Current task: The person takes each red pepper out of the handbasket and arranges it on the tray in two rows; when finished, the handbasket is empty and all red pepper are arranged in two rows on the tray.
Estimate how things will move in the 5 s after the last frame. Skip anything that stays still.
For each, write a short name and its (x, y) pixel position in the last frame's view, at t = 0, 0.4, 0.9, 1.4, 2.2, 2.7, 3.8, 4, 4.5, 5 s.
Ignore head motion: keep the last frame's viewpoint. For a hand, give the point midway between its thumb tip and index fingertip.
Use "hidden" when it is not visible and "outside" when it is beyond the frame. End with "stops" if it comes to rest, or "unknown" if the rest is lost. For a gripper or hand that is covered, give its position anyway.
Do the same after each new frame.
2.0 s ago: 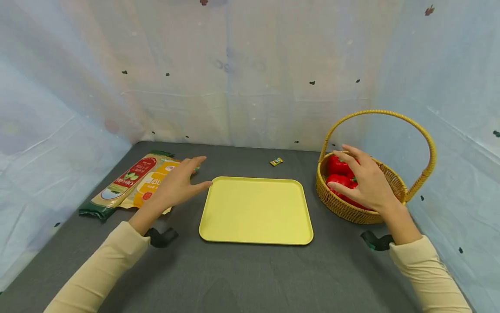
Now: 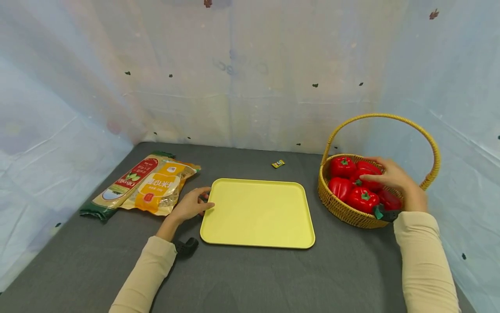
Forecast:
red bell pepper: (362, 180) (364, 177) (364, 176) (365, 173) (315, 160) (273, 164) (232, 183) stops
right hand: (361, 168) (361, 175) (362, 174) (368, 166) (320, 154) (277, 159) (233, 176) (233, 176) (230, 178) (227, 180)

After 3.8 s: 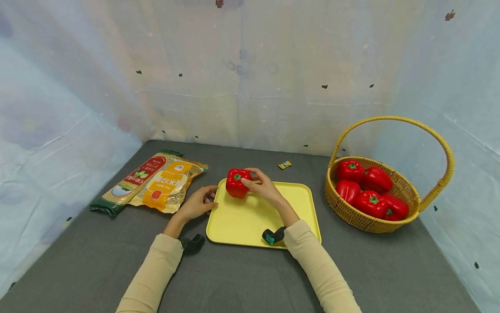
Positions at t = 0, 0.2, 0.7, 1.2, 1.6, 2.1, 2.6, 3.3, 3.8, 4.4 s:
right hand: (240, 176) (239, 176) (237, 178) (234, 180) (231, 177) (231, 176) (239, 177) (296, 168) (344, 167) (364, 157)

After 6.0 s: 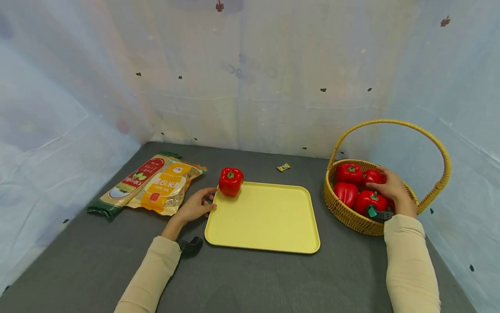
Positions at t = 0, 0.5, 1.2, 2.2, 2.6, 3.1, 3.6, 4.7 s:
red bell pepper: (374, 179) (375, 178) (375, 166) (326, 162) (292, 169) (270, 177) (266, 182) (267, 181)
right hand: (371, 174) (374, 173) (381, 160) (333, 162) (298, 166) (275, 175) (271, 180) (271, 179)

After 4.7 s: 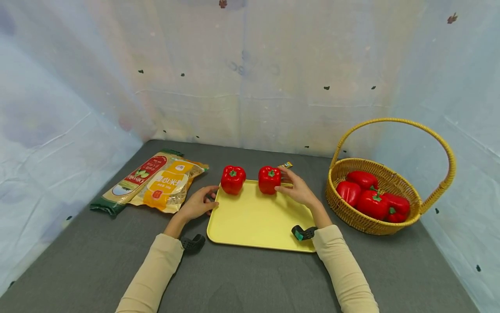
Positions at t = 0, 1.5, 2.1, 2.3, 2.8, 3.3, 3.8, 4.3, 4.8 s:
red bell pepper: (362, 181) (362, 181) (362, 181) (362, 181) (362, 181) (362, 181) (362, 181) (360, 178) (364, 165)
right hand: (274, 177) (308, 164) (354, 146) (363, 144) (370, 150) (365, 163) (365, 173) (366, 178) (368, 159)

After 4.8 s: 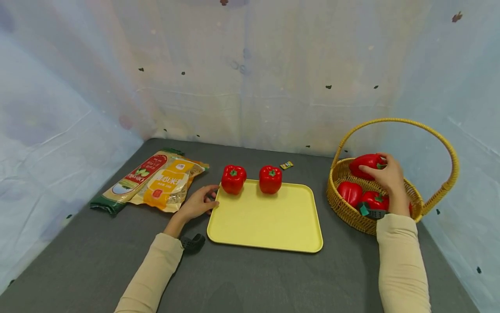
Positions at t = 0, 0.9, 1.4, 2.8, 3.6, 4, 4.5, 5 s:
red bell pepper: (367, 167) (344, 164) (320, 170) (303, 183) stops
right hand: (369, 159) (341, 155) (317, 163) (298, 178) (298, 178) (299, 174) (314, 168) (342, 165)

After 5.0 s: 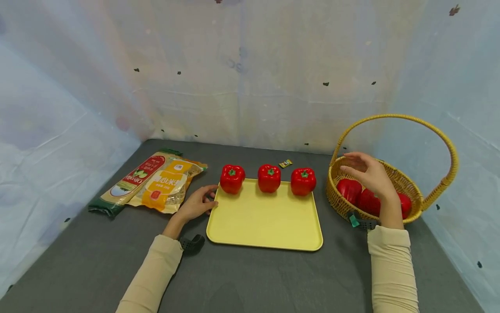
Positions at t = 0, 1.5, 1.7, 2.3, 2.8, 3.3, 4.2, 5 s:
red bell pepper: (348, 190) (348, 190) (349, 191) (350, 190) (356, 181) (342, 174) (266, 188) (239, 200)
right hand: (341, 162) (347, 177) (347, 178) (347, 181) (352, 172) (337, 166) (258, 182) (233, 198)

